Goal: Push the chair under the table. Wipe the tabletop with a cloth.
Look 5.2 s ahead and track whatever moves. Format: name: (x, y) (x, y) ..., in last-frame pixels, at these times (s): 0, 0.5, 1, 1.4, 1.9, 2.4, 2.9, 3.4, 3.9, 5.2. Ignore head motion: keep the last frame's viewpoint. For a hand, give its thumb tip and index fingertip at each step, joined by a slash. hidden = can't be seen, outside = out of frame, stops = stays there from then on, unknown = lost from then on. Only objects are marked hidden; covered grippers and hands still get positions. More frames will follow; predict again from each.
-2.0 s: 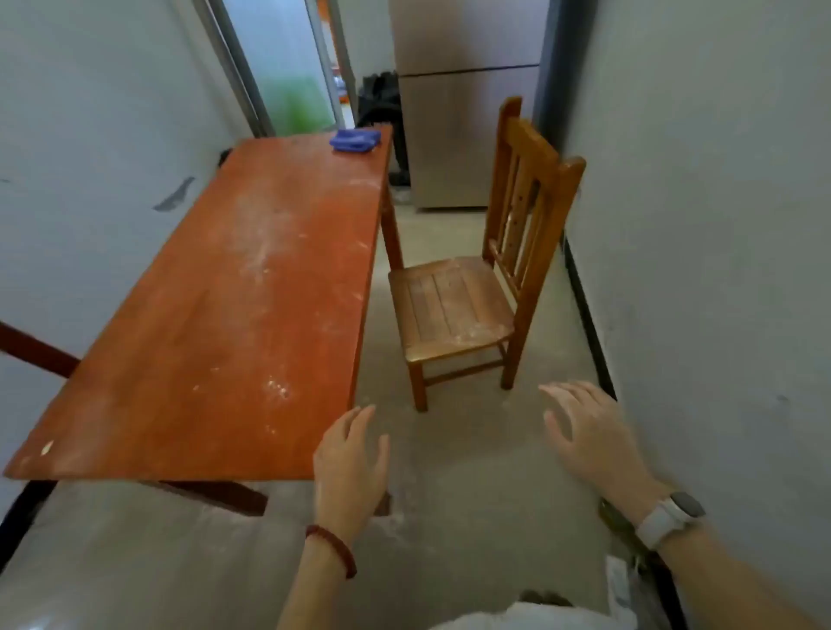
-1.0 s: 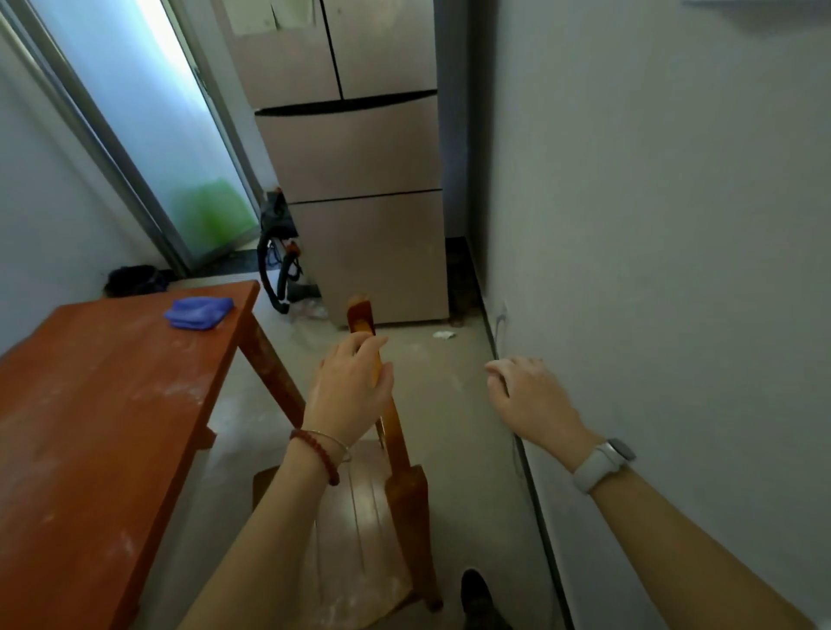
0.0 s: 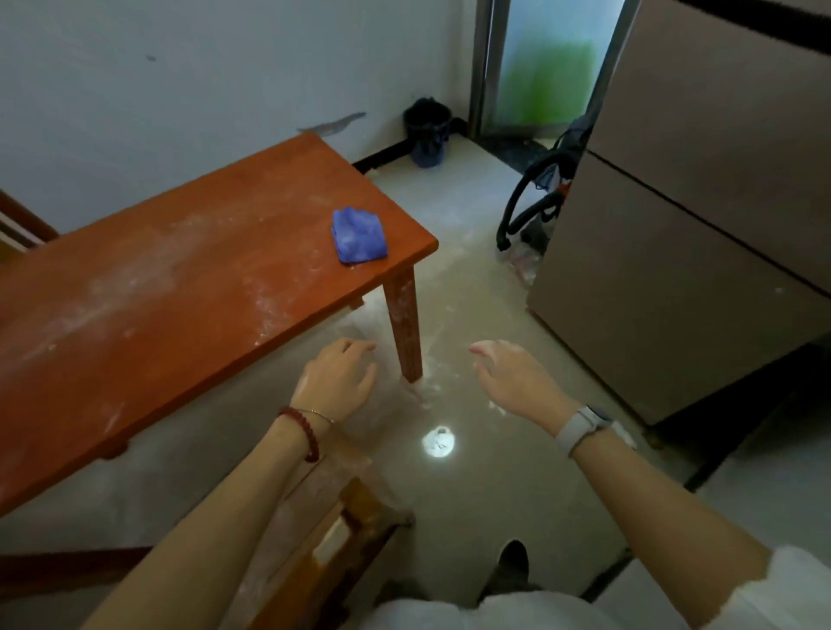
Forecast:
blue-purple cloth: (358, 235) (358, 235) (356, 234) (342, 185) (335, 187) (353, 184) (362, 290) (382, 233) (370, 223) (270, 336)
left hand: (375, 360)/(376, 337) (400, 289)/(390, 276) (347, 274)/(338, 278) (330, 261)/(320, 265) (320, 252)/(301, 259) (322, 258)/(302, 260) (301, 302)/(281, 297) (300, 306)/(278, 301) (299, 306)/(283, 307) (223, 332)/(220, 334)
right hand: (477, 362)/(471, 345) (461, 266)/(451, 258) (380, 257)/(352, 241) (343, 183)/(339, 168) (331, 187)/(322, 172) (347, 177)/(340, 168) (366, 282)/(339, 286) (378, 241)/(376, 215) (374, 218)/(361, 195) (285, 328)/(252, 331)

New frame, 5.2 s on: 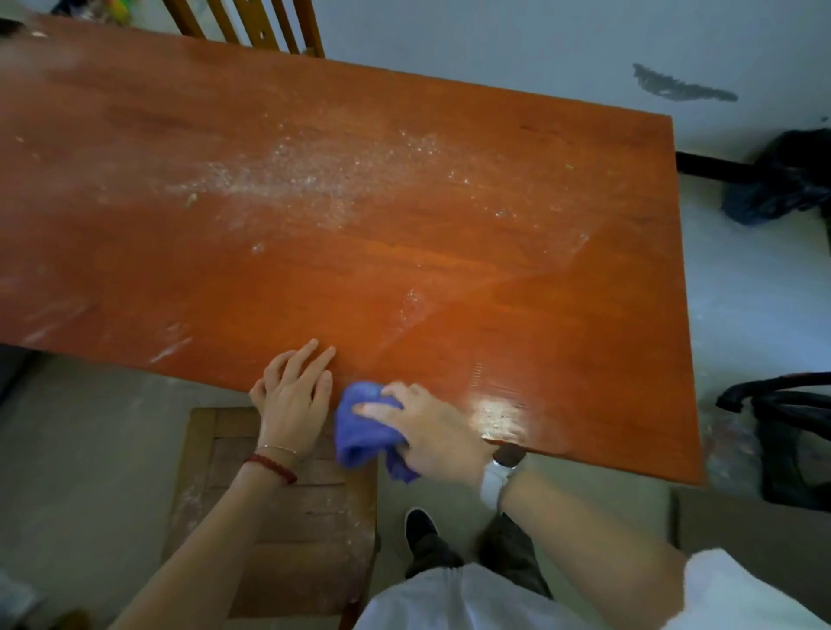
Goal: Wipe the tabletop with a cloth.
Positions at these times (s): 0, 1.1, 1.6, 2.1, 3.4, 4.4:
blue-purple cloth: (369, 429) (387, 299) (538, 320) (491, 252) (544, 182) (639, 113)
left hand: (326, 372)/(330, 349) (283, 376)/(286, 348) (329, 352)/(308, 328) (383, 293)/(360, 266) (452, 192)/(438, 177) (450, 181)/(437, 159)
right hand: (394, 435)/(357, 401) (403, 323)/(389, 278) (548, 317)/(549, 279) (500, 257)/(493, 227) (560, 179)/(540, 155) (618, 121)/(640, 100)

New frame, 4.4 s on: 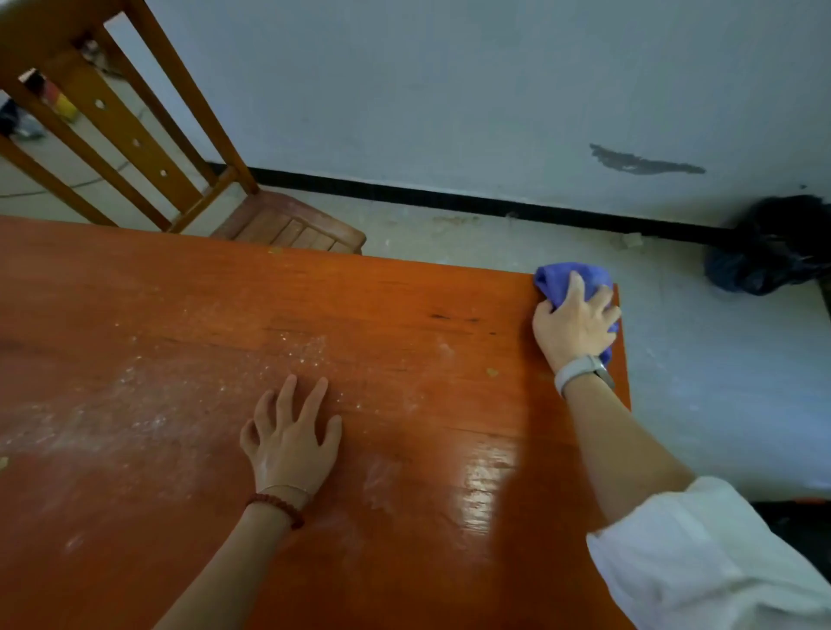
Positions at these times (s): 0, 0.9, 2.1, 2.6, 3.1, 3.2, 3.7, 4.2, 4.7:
blue-purple cloth: (574, 296) (463, 322) (390, 331) (263, 617) (395, 378) (311, 442) (372, 547) outside outside
left hand: (336, 413)/(323, 376) (336, 416)/(322, 379) (263, 455)/(261, 417) (218, 519)/(220, 471) (211, 514)/(217, 472) (200, 518)/(206, 475) outside outside outside
right hand: (548, 307)/(574, 277) (460, 347)/(456, 312) (404, 344)/(381, 307) outside/(240, 606) (391, 396)/(388, 355) (317, 467)/(304, 429) (368, 570)/(373, 510) outside/(201, 588) outside

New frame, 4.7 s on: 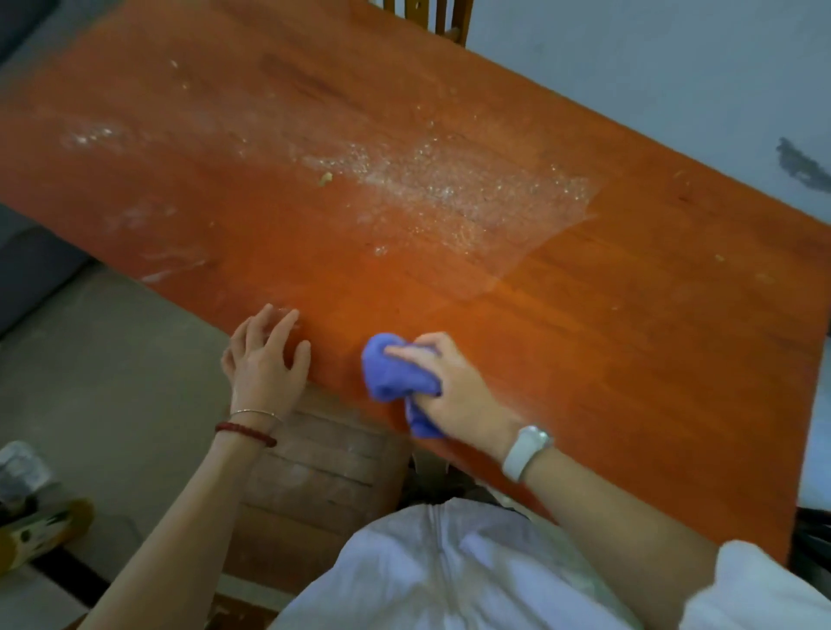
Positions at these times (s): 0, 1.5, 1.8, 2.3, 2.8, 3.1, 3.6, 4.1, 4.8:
blue-purple cloth: (403, 377) (583, 176) (580, 179) (487, 235) (316, 394) (380, 300) (444, 288) (638, 185) (489, 158)
left hand: (307, 343)/(297, 317) (477, 210)/(470, 191) (422, 252)/(407, 228) (322, 289)/(301, 267) (271, 316)/(266, 304) (261, 325)/(254, 299) (271, 316)/(254, 294) (399, 218)/(379, 187) (397, 212)/(382, 193)
right hand: (418, 384)/(391, 346) (589, 179)/(575, 154) (574, 191)/(574, 163) (494, 235)/(480, 207) (323, 397)/(290, 373) (380, 309)/(370, 280) (448, 273)/(427, 247) (635, 191)/(658, 168) (495, 161)/(476, 140)

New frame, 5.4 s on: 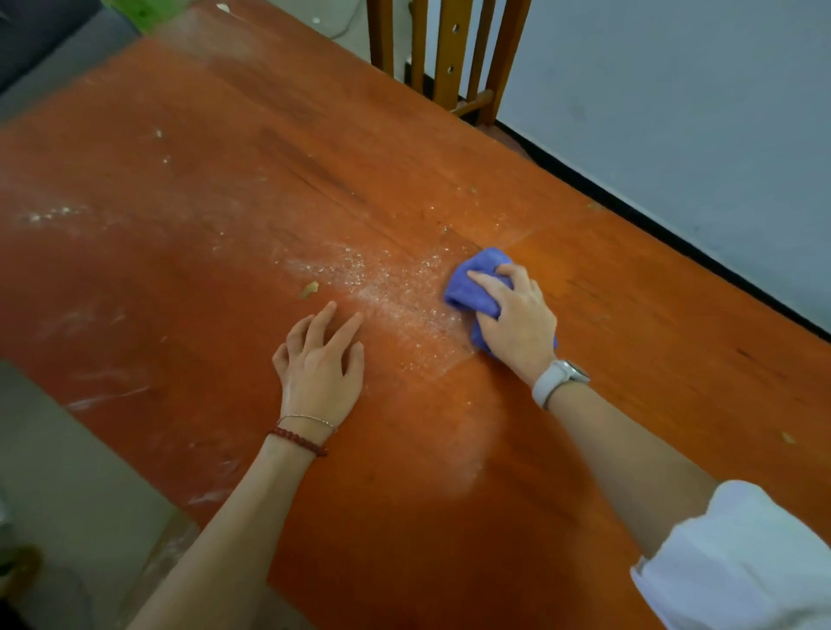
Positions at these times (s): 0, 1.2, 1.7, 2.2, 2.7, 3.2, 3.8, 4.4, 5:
blue-purple cloth: (482, 290) outside outside outside outside outside outside outside outside
left hand: (359, 344)/(362, 313) (127, 585)/(137, 554) outside outside outside outside outside outside outside
right hand: (480, 304)/(471, 273) outside/(187, 610) outside outside outside outside outside outside outside

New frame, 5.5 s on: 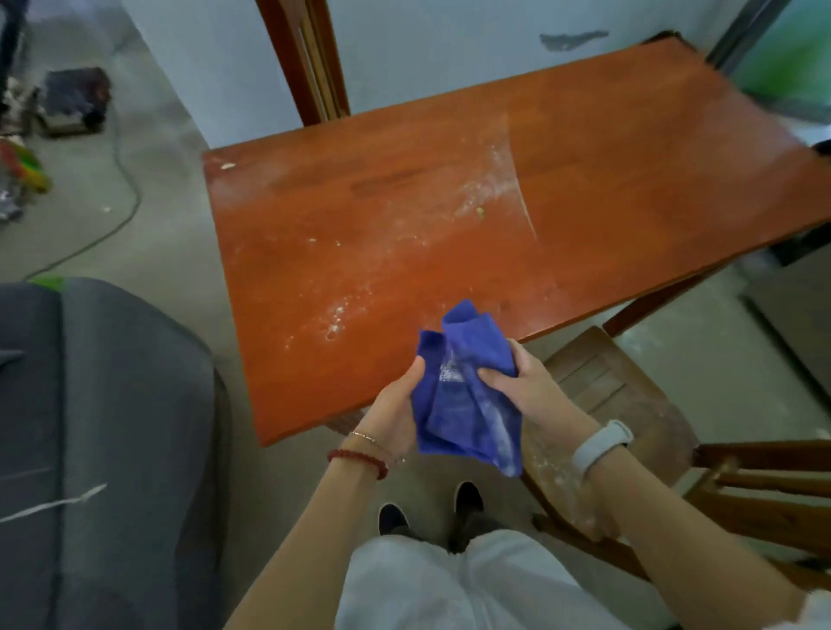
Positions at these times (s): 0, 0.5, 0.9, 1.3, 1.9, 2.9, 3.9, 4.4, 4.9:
blue-purple cloth: (467, 390) (559, 301) (636, 259) (514, 289) (519, 277) (225, 443) (513, 277) (534, 198) (506, 171)
left hand: (434, 355)/(459, 363) (548, 341)/(566, 313) (547, 284)/(550, 268) (469, 284)/(466, 262) (384, 316)/(370, 290) (249, 327)/(253, 307) (344, 271)/(338, 250) (378, 234)/(369, 225) (375, 226)/(368, 229)
right hand: (477, 370)/(475, 348) (571, 277)/(529, 286) (639, 249)/(651, 236) (520, 301)/(521, 263) (510, 300)/(528, 269) (247, 443)/(225, 421) (515, 279)/(538, 258) (527, 201)/(545, 184) (509, 177)/(519, 158)

